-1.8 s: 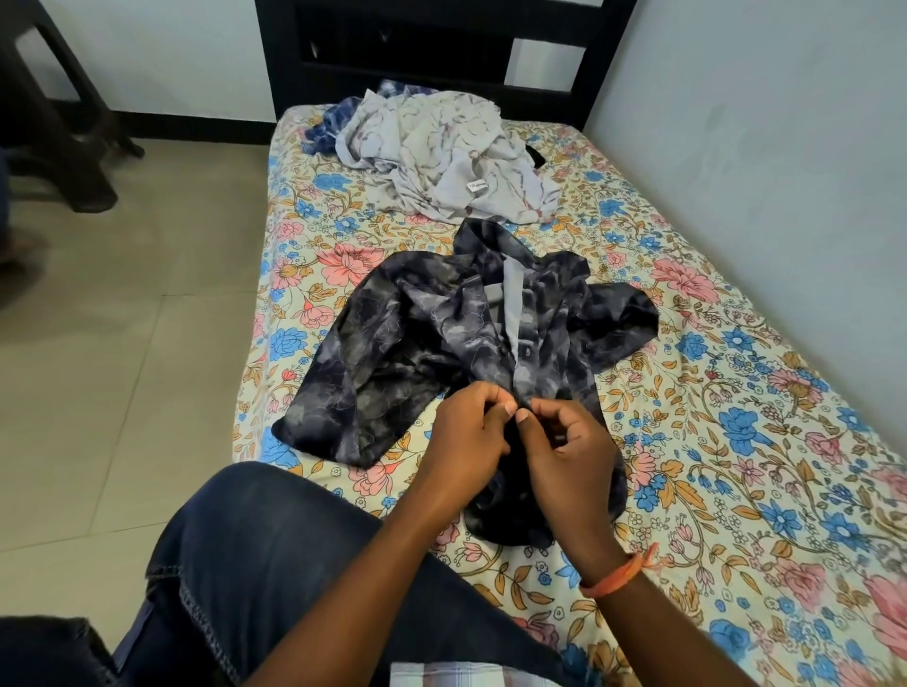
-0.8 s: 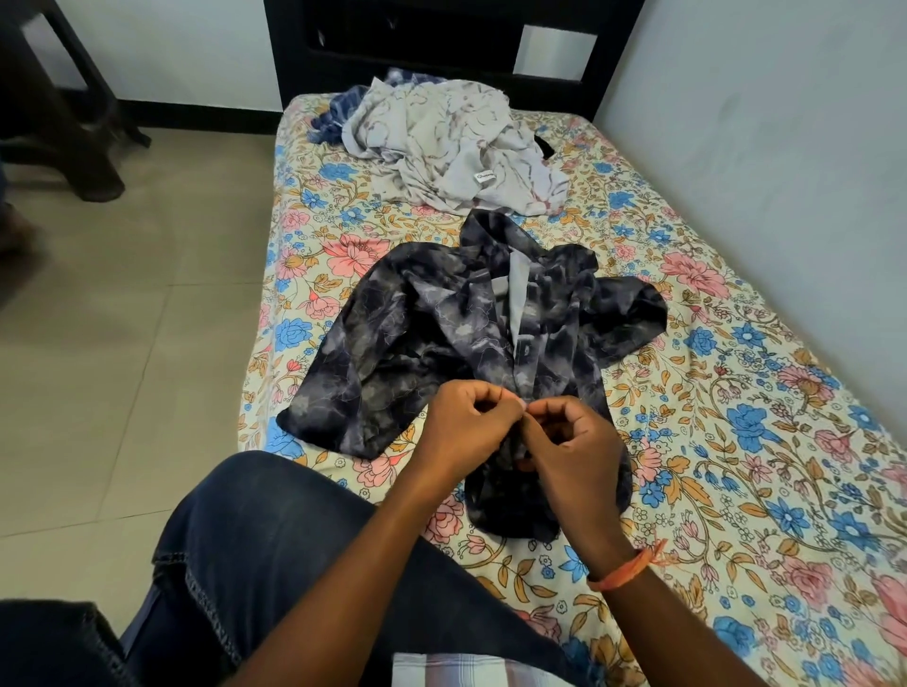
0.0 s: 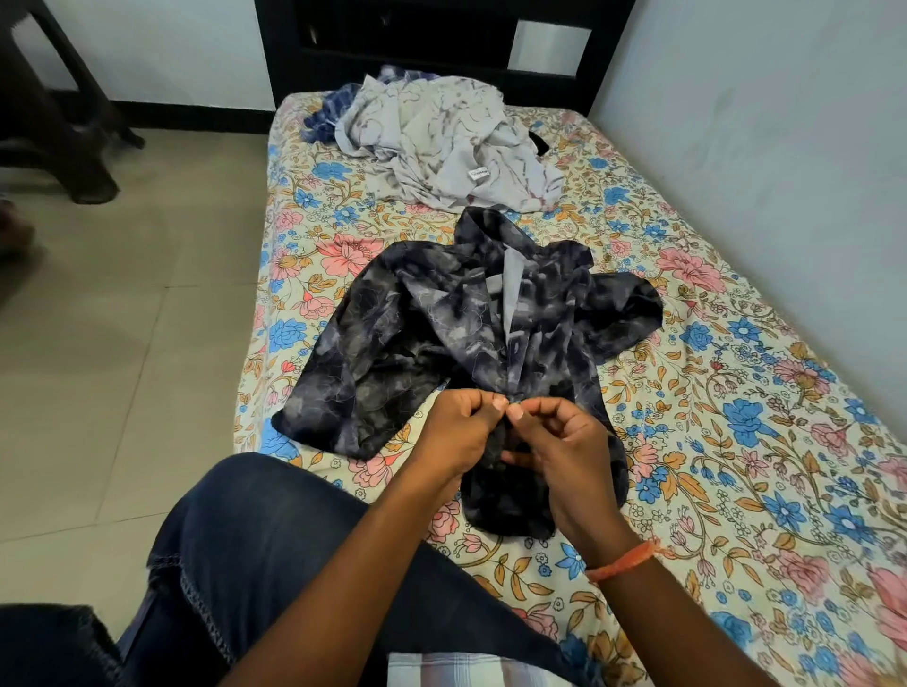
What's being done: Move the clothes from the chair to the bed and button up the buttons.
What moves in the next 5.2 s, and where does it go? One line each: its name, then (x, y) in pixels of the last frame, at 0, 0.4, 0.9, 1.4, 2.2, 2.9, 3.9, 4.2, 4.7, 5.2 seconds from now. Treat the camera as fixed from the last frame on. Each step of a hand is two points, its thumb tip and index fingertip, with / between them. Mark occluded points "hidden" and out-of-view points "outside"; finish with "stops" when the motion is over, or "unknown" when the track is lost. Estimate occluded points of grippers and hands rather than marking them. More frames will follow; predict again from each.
left hand: (500, 399)/(514, 413) (503, 405)/(522, 409) (511, 398)/(526, 407) (516, 416)/(502, 410) (497, 381)/(497, 389) (493, 397)/(502, 406) (491, 400)/(502, 406) (498, 398)/(505, 408) (502, 402)/(504, 409) (499, 392)/(509, 402)
right hand: (513, 409)/(515, 410) (511, 413)/(513, 405) (523, 400)/(528, 398) (509, 375)/(518, 377) (515, 384)/(518, 380) (512, 406)/(503, 399) (499, 412)/(500, 412) (505, 410)/(505, 406) (512, 414)/(509, 410) (509, 406)/(515, 397)

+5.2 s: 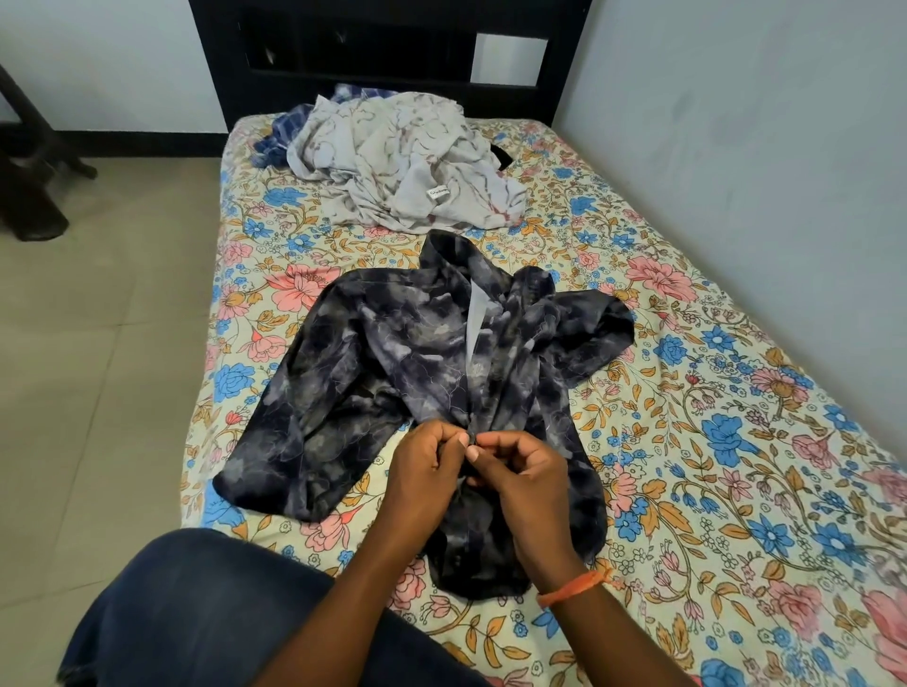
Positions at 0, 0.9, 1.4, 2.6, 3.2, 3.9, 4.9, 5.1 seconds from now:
black and grey patterned shirt: (449, 388) (438, 385) (449, 377) (442, 384) (441, 389) (431, 395) stops
left hand: (461, 434)/(471, 445) (467, 445)/(453, 445) (437, 376)/(423, 394) (428, 381)/(423, 390) (434, 427)/(440, 433) (433, 429)/(437, 437) stops
right hand: (471, 450)/(477, 440) (458, 392)/(467, 399) (477, 371)/(474, 374) (470, 392)/(468, 396) (453, 431)/(451, 426) (450, 430)/(444, 426) (453, 440)/(440, 438) (447, 440)/(443, 438)

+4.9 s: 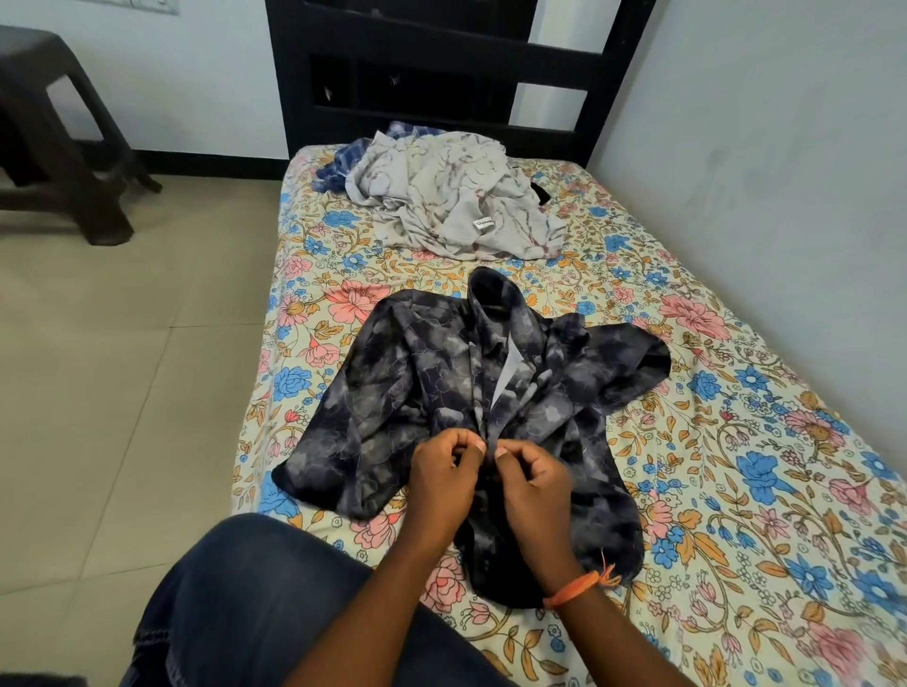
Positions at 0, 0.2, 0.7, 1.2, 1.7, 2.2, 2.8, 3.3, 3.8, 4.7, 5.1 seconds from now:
black and grey patterned shirt: (485, 408) (483, 408) (484, 408) (484, 408) (485, 407) (488, 407) (495, 404) (497, 406) (505, 408) (487, 413) (489, 414)
left hand: (478, 444)/(488, 449) (476, 444)/(489, 452) (490, 442)/(495, 445) (474, 440)/(485, 452) (480, 443)/(483, 456) (483, 453)/(471, 461) (477, 387)/(486, 370) (491, 373)/(487, 386) (500, 363)/(507, 377) (480, 430)/(489, 439) (471, 431)/(481, 442)
right hand: (500, 452)/(488, 448) (494, 451)/(490, 449) (488, 450)/(489, 453) (488, 448)/(488, 452) (501, 447)/(494, 447) (508, 387)/(510, 405) (526, 387)/(526, 394) (516, 386)/(519, 389) (527, 362)/(526, 373) (497, 440)/(493, 440) (491, 445)/(489, 442)

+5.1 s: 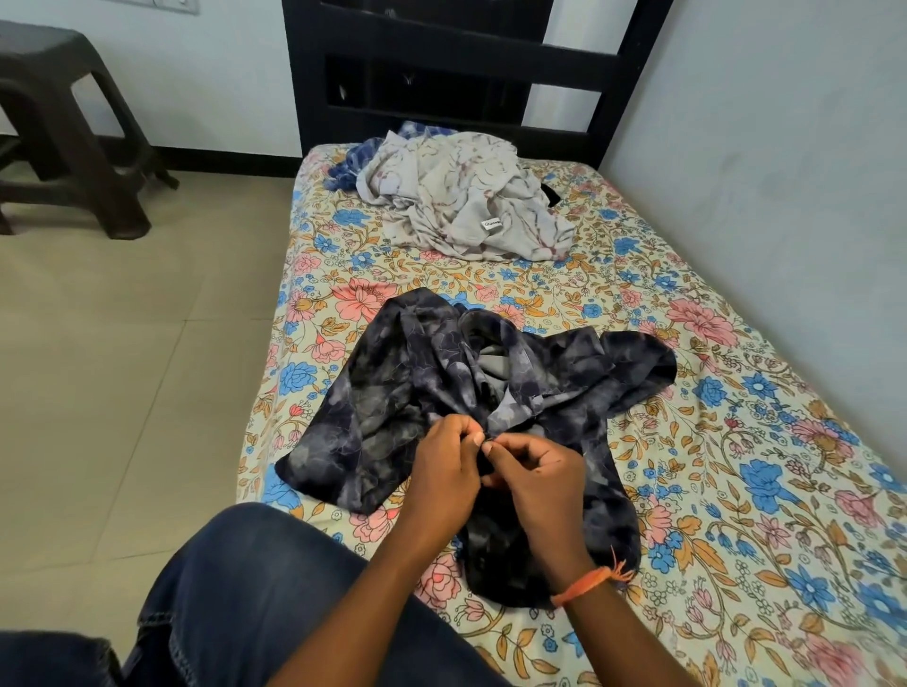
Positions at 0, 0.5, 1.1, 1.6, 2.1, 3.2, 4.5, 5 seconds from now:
left hand: (471, 430)/(480, 441) (473, 430)/(482, 437) (496, 433)/(487, 431) (480, 431)/(490, 430) (476, 429)/(487, 441) (468, 420)/(475, 449) (382, 382)/(377, 370) (398, 418)/(408, 431)
right hand: (490, 445)/(487, 442) (492, 446)/(490, 441) (492, 439)/(489, 439) (489, 444)/(490, 442) (488, 448)/(491, 442) (484, 442)/(482, 447) (400, 381)/(379, 388) (426, 438)/(433, 421)

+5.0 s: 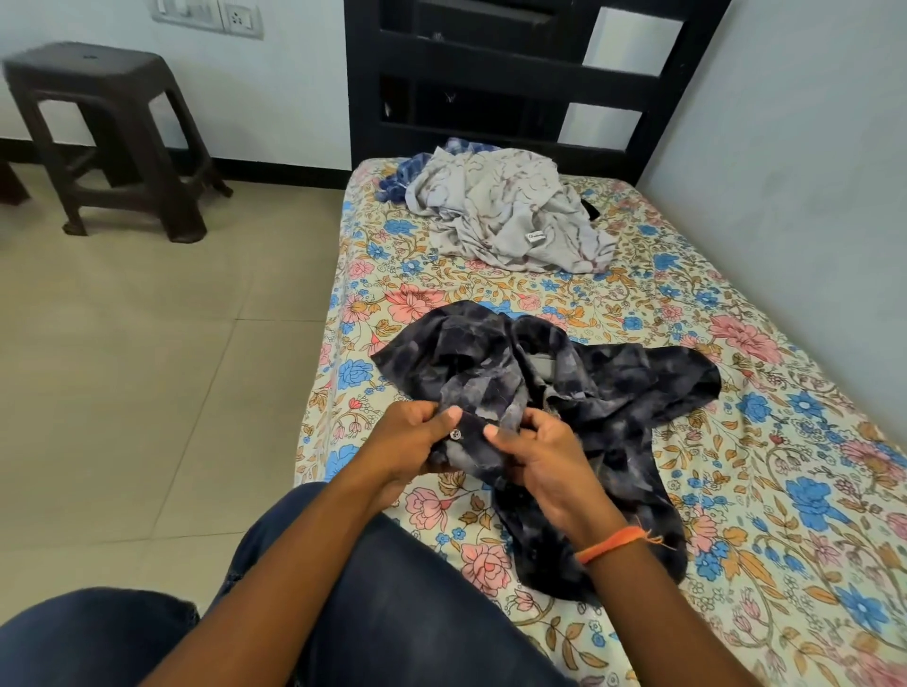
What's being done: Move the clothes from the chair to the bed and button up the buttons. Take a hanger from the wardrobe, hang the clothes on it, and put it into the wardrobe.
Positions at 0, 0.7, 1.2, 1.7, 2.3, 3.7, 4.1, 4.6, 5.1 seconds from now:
black and grey patterned shirt: (550, 402) (556, 430) (490, 418) (399, 167) hidden hidden hidden hidden hidden
left hand: (459, 413)/(468, 426) (482, 414)/(480, 396) (475, 355)/(448, 330) (407, 116)/(406, 111) outside unknown
right hand: (485, 432)/(491, 417) (570, 374)/(583, 379) (529, 322)/(536, 318) (577, 156)/(587, 151) unknown

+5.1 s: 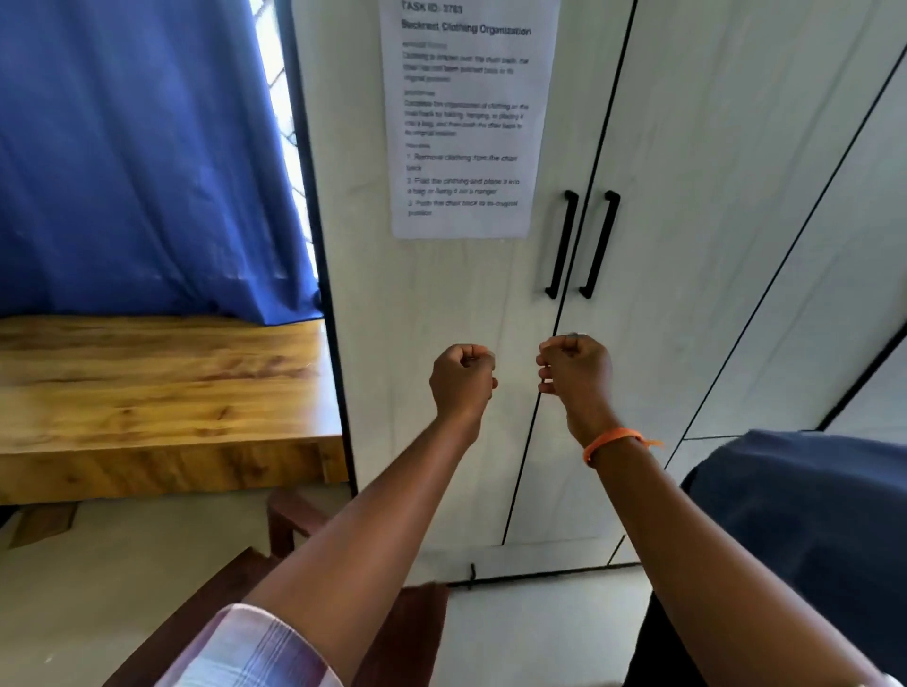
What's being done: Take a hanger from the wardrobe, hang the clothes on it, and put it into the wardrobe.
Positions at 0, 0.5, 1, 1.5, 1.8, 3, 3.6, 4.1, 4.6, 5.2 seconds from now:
wardrobe door with paper notice: (446, 269) (446, 261) (452, 273) (441, 291) (413, 304) (282, 289) stops
plain wardrobe door with black handle: (680, 269) (680, 269) (680, 269) (680, 269) (680, 269) (680, 269) (680, 269) (680, 269) (680, 269) (729, 243)
left hand: (484, 361)/(489, 358) (576, 255)/(563, 254) (573, 271)/(581, 284) (568, 311)/(571, 337) (516, 343)/(522, 370) (481, 324)/(486, 304) (424, 293)/(416, 284) (564, 247)/(571, 251) (587, 263)/(599, 264) (659, 308)/(670, 306)
right hand: (548, 350)/(545, 349) (590, 267)/(603, 258) (605, 262)/(596, 269) (555, 291)/(550, 292) (508, 321)/(490, 331) (459, 340)/(465, 354) (452, 284)/(454, 278) unknown

